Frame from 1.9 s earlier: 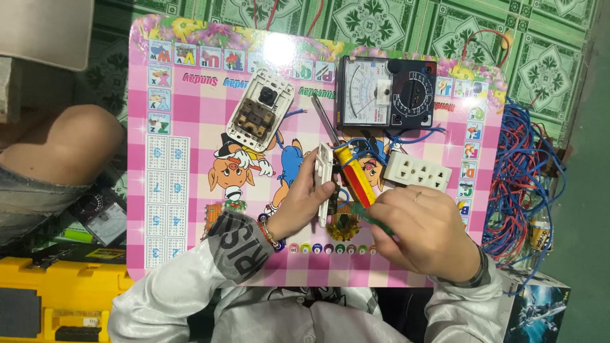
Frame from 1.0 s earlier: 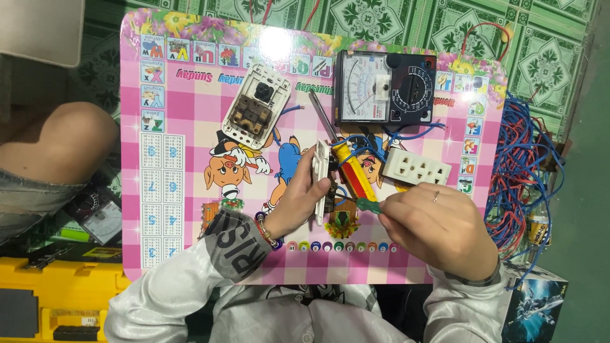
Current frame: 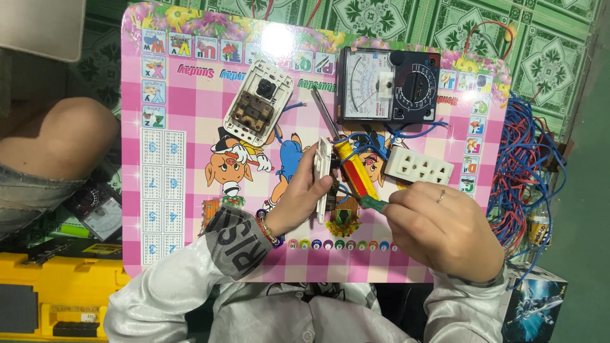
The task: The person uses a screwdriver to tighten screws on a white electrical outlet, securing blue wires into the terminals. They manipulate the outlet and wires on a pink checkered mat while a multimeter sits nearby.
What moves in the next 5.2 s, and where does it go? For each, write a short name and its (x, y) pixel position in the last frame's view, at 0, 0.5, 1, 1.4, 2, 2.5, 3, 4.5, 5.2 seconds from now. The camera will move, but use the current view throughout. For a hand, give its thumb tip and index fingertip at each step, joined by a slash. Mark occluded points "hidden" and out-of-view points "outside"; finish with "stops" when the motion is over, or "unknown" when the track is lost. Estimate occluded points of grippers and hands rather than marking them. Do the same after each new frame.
right hand: (390, 224)/(388, 211) (385, 219)/(385, 216) (384, 222)/(383, 214) (373, 223)/(391, 223) (374, 230)/(376, 218) (364, 216)/(372, 210) (386, 220)/(383, 209) (364, 218)/(390, 212) (368, 225)/(378, 208)

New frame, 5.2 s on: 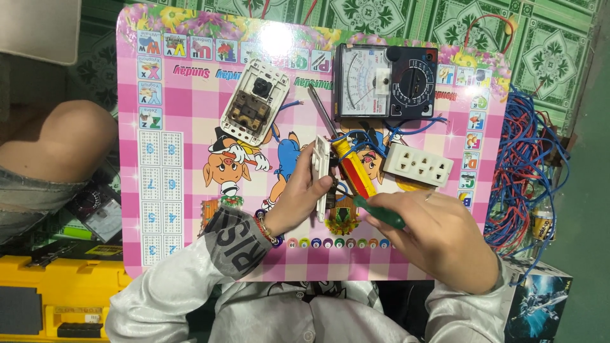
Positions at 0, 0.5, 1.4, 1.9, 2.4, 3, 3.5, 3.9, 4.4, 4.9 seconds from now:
green-handled screwdriver: (372, 209) (358, 204) (367, 201) (371, 200) (368, 203) (368, 215) (364, 214) (365, 212) (361, 208) (368, 212)
right hand: (366, 222)/(375, 205) (356, 204)/(355, 195) (382, 209)/(387, 206) (390, 222)/(387, 209) (383, 221)/(382, 214) (376, 235)/(386, 235) (348, 236)/(379, 215) (368, 240)/(371, 214) (358, 214)/(358, 204) (366, 234)/(379, 214)

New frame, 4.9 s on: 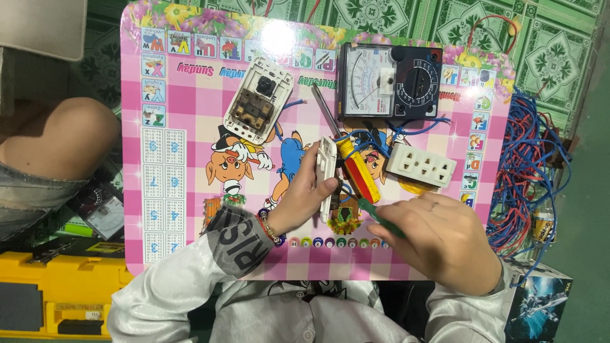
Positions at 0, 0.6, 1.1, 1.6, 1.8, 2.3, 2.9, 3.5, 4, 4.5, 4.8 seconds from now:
green-handled screwdriver: (372, 212) (368, 215) (363, 211) (389, 213) (377, 208) (377, 209) (369, 213) (365, 214) (367, 212) (367, 215) (370, 216)
left hand: (334, 180)/(326, 140) (334, 180)/(325, 139) (331, 171)/(322, 140) stops
right hand: (369, 233)/(383, 214) (370, 231)/(370, 217) (357, 235)/(367, 217) (393, 230)/(396, 214) (383, 222)/(381, 214) (388, 229)/(388, 221) (394, 231)/(381, 231) (354, 237)/(370, 216) (348, 228)/(387, 218) (357, 249)/(370, 219) (370, 232)/(375, 219)

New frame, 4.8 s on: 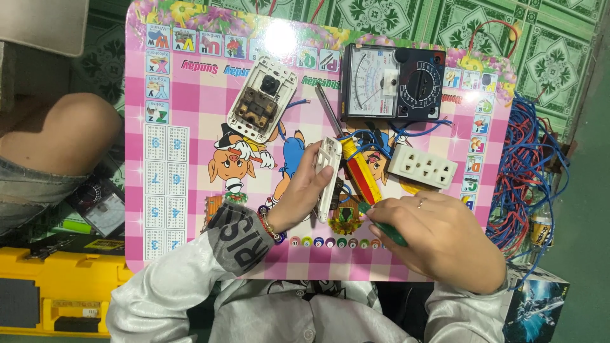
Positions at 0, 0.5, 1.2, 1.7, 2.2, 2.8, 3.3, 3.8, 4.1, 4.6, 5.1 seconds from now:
green-handled screwdriver: (373, 215) (372, 213) (376, 213) (380, 216) (377, 211) (375, 223) (370, 221) (372, 218) (418, 230) (378, 216) (369, 217)
left hand: (329, 168)/(327, 141) (329, 168)/(328, 141) (328, 169)/(325, 142) (328, 169)/(326, 142) (328, 170)/(328, 143) (340, 178)/(328, 144) (337, 178)/(325, 144) (334, 175)/(330, 145) (326, 168)/(329, 146) stops
right hand: (372, 232)/(377, 219) (374, 222)/(376, 210) (374, 232)/(380, 213) (391, 245)/(387, 226) (384, 229)/(382, 217) (372, 241)/(397, 244) (369, 241)/(385, 241) (370, 227)/(381, 228) (418, 240)/(424, 235) (377, 221)/(391, 226) (370, 231)/(388, 235)

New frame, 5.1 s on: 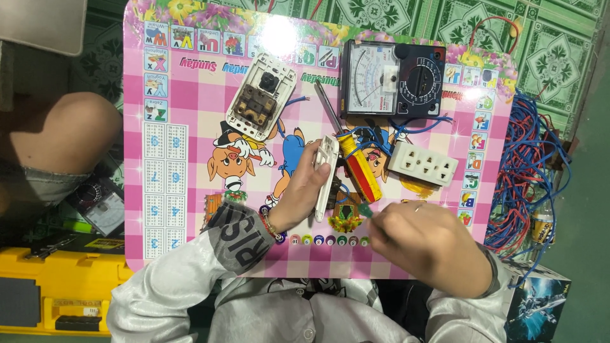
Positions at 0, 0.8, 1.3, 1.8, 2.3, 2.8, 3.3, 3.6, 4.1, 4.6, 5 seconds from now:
green-handled screwdriver: (369, 213) (377, 210) (374, 209) (381, 212) (377, 220) (374, 211) (370, 202) (371, 205) (373, 208) (373, 231) (372, 230)
left hand: (326, 165)/(328, 142) (334, 176)/(327, 145) (329, 169)/(322, 141) (336, 176)/(325, 143) (330, 170)/(326, 142) (326, 167)/(322, 140) (323, 165)/(317, 139) (324, 166)/(319, 139) stops
right hand: (370, 228)/(388, 231) (371, 217)/(394, 211) (364, 212)/(406, 225) (361, 208)/(419, 235) (365, 239)/(361, 214) (357, 228)/(380, 209) (349, 207)/(378, 202) (345, 205)/(381, 207) (357, 222)/(359, 204) (360, 242)/(371, 229) (363, 237)/(364, 230)

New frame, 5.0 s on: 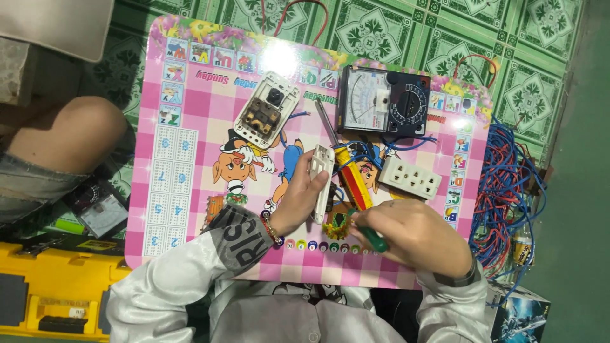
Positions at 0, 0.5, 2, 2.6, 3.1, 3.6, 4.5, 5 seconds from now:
white outlet with blue wire: (322, 184) (325, 181) (288, 179) (288, 179) (288, 179) (288, 179) (247, 169) (222, 155)
green-handled screwdriver: (363, 228) (370, 215) (363, 232) (354, 220) stops
white outlet with brown terminal block: (267, 110) (267, 110) (267, 110) (200, 53) (212, 48) (222, 56) (223, 112) (256, 191)
left hand: (325, 172)/(322, 152) (325, 171)/(320, 150) (262, 169)/(243, 156) (201, 63)/(199, 40) (201, 53)/(203, 31) (213, 65)/(208, 37) (236, 138)/(180, 105) (265, 233)/(218, 162)
right hand: (355, 235)/(356, 229) (358, 227)/(365, 216) (360, 243)/(356, 233) (308, 246)/(305, 243) (164, 286)/(154, 267) (215, 276)/(212, 284) (239, 185)/(256, 146) (357, 186)/(363, 167)

